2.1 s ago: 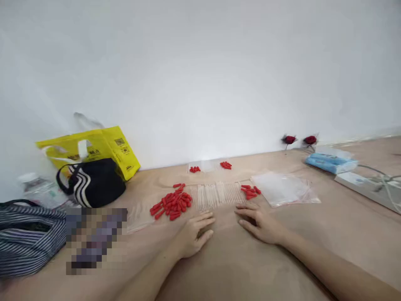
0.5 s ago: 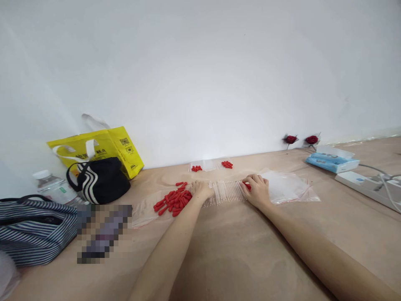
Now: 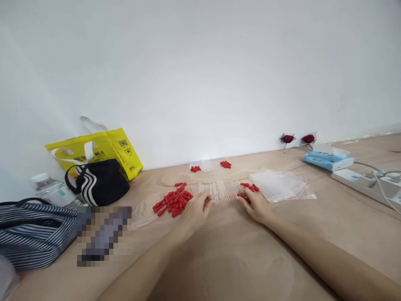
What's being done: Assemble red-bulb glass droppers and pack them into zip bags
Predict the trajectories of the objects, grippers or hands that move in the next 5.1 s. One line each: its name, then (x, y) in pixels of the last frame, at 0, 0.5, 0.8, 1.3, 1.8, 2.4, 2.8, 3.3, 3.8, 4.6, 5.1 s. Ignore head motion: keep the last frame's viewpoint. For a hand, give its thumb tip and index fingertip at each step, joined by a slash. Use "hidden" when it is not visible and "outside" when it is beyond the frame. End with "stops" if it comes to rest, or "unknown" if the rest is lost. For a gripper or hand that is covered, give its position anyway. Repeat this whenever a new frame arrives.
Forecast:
red rubber bulb: (241, 195) (236, 203) (236, 205) (230, 208) (230, 209) (231, 211) (231, 212) (231, 213) (231, 194) (254, 178) (252, 180)
clear glass dropper tube: (209, 201) (213, 213) (213, 213) (213, 211) (214, 210) (218, 213) (220, 214) (220, 215) (220, 207) (260, 188) hidden
left hand: (212, 201)/(212, 203) (211, 216)/(214, 217) (210, 216)/(214, 216) (209, 213)/(213, 214) (212, 214)/(218, 211) (216, 216)/(222, 214) (217, 217)/(224, 215) (218, 218)/(225, 216) (219, 212)/(223, 215) (209, 211)/(211, 208) (208, 203)/(206, 202)
right hand: (238, 197)/(239, 199) (235, 206)/(232, 205) (237, 207)/(231, 206) (229, 212)/(225, 211) (228, 213)/(225, 213) (227, 215)/(225, 215) (228, 215)/(224, 218) (226, 218)/(224, 220) (225, 208)/(224, 203) (256, 183)/(258, 184) (257, 188)/(259, 190)

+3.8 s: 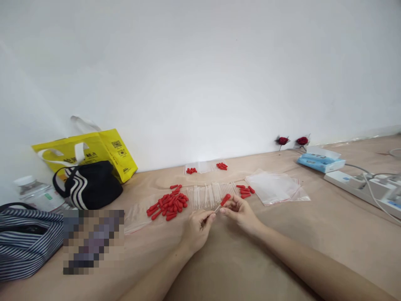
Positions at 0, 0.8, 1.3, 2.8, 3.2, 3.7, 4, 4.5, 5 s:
red rubber bulb: (226, 199) (249, 181) stops
clear glass dropper tube: (216, 211) (256, 190) hidden (255, 193) stops
red rubber bulb: (251, 190) (251, 190) (252, 190) (226, 213) (225, 215) (225, 219) (226, 221) stops
clear glass dropper tube: hidden hidden (198, 201) (211, 219) (212, 218) (214, 220) (215, 222) stops
left hand: (214, 215)/(218, 219) (205, 214)/(207, 211) (204, 206)/(201, 205) (211, 219)/(212, 223) (211, 220)/(213, 223) (212, 221)/(214, 224) (214, 224)/(217, 226) (215, 225)/(218, 229) (215, 225)/(220, 229)
right hand: (220, 211)/(219, 206) (251, 185)/(254, 186) (253, 190)/(255, 192) (226, 216)/(223, 217) (225, 219)/(222, 220) (222, 221)/(220, 223) (222, 223)/(222, 227) (222, 227)/(220, 228) (221, 227)/(219, 229)

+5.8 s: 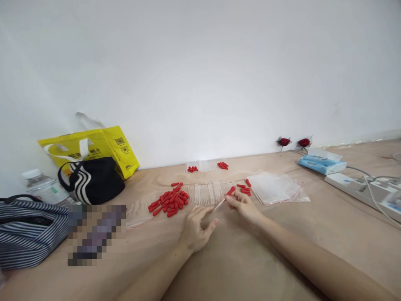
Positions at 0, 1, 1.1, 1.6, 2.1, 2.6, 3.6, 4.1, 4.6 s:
red rubber bulb: (231, 191) (247, 182) stops
clear glass dropper tube: (220, 204) hidden hidden hidden hidden (254, 193) stops
red rubber bulb: hidden (244, 192) (243, 191) (244, 189) (238, 199) (231, 212) (230, 213) (232, 217) (229, 220)
clear glass dropper tube: hidden hidden hidden (197, 192) (204, 200) (216, 216) (217, 214) (218, 217) (216, 219)
left hand: (216, 219)/(216, 211) (200, 194)/(196, 192) (200, 191)/(194, 191) (196, 191)/(192, 192) (202, 200)/(204, 202) (211, 218)/(216, 219) (209, 217)/(217, 216) (210, 222)/(219, 219) (210, 221)/(219, 221)
right hand: (225, 196)/(225, 199) (243, 196)/(243, 196) (243, 196)/(244, 196) (243, 193)/(245, 194) (236, 192)/(234, 191) (230, 216)/(225, 211) (225, 216)/(223, 217) (225, 221)/(224, 223) (222, 224)/(222, 226)

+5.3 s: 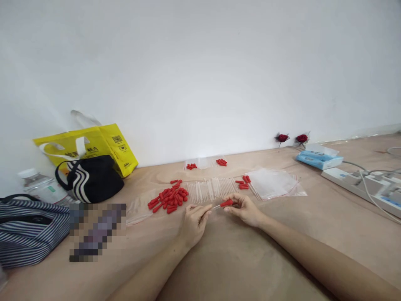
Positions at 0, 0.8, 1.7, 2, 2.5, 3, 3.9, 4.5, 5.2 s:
red rubber bulb: (227, 203) (227, 201) (245, 180) hidden hidden hidden (243, 179) stops
clear glass dropper tube: (214, 208) (215, 210) (253, 190) hidden hidden hidden (250, 189) stops
red rubber bulb: (244, 186) (244, 186) (244, 186) (242, 186) (242, 186) (237, 183) (226, 207) (225, 211) (225, 213)
clear glass dropper tube: hidden hidden hidden hidden (197, 191) (203, 196) (214, 210) (213, 211) (214, 215)
left hand: (210, 211)/(214, 208) (212, 214)/(219, 212) (202, 203)/(201, 202) (199, 189)/(195, 192) (197, 188)/(195, 189) (203, 197)/(203, 200) (208, 213)/(212, 214) (207, 214)/(214, 212) (209, 216)/(216, 216)
right hand: (224, 211)/(223, 203) (220, 212)/(220, 209) (249, 181)/(250, 181) (242, 187)/(244, 188) (244, 187)/(244, 189) (240, 186)/(236, 183) (226, 208)/(221, 210) (223, 214)/(219, 215) (223, 215)/(219, 218)

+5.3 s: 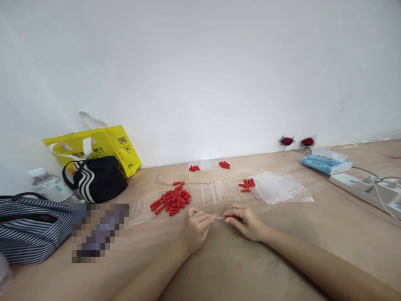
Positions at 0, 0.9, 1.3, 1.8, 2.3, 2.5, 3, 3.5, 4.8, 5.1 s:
red rubber bulb: (229, 217) (227, 207) (235, 183) (247, 182) stops
clear glass dropper tube: (217, 217) (215, 214) (232, 202) (256, 193) stops
red rubber bulb: (246, 191) (246, 191) (246, 191) (246, 191) (245, 190) (247, 186) (232, 209) (228, 215) (231, 221) (229, 221)
clear glass dropper tube: hidden hidden hidden hidden hidden (202, 194) (215, 212) (215, 215) (219, 221) (218, 221)
left hand: (213, 220)/(220, 220) (214, 217)/(219, 215) (215, 219)/(212, 204) (210, 215)/(210, 214) (204, 191)/(200, 193) (203, 190)/(199, 192) (210, 215)/(211, 218) (210, 217)/(214, 219) (212, 222)/(221, 222) (212, 223)/(222, 223)
right hand: (226, 219)/(222, 221) (225, 217)/(224, 206) (231, 191)/(231, 194) (252, 184)/(253, 182) (245, 190)/(244, 191) (246, 187)/(244, 187) (232, 212)/(226, 210) (227, 220)/(224, 218) (227, 225)/(224, 226) (225, 225)/(223, 226)

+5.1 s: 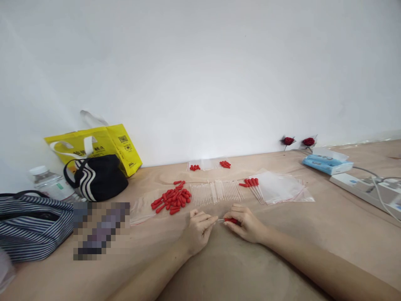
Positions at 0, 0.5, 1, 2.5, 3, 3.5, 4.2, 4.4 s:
red rubber bulb: (230, 220) (229, 212) (229, 206) hidden hidden hidden hidden hidden
red rubber bulb: (243, 185) (243, 185) (243, 185) (244, 184) (243, 184) (240, 186) (227, 210) (228, 211)
clear glass dropper tube: hidden hidden hidden hidden (209, 191) (209, 194) (214, 211) (215, 211)
left hand: (213, 222)/(222, 222) (212, 219)/(220, 216) (215, 219)/(220, 219) (209, 197)/(207, 196) (215, 189)/(207, 190) (209, 192)/(210, 194) (209, 214)/(214, 216) (210, 214)/(215, 215)
right hand: (226, 224)/(224, 225) (224, 220)/(223, 214) (223, 213)/(223, 215) (243, 184)/(244, 186) (242, 185)/(243, 186) (241, 188)/(239, 187) (224, 214)/(222, 214) (225, 214)/(223, 215)

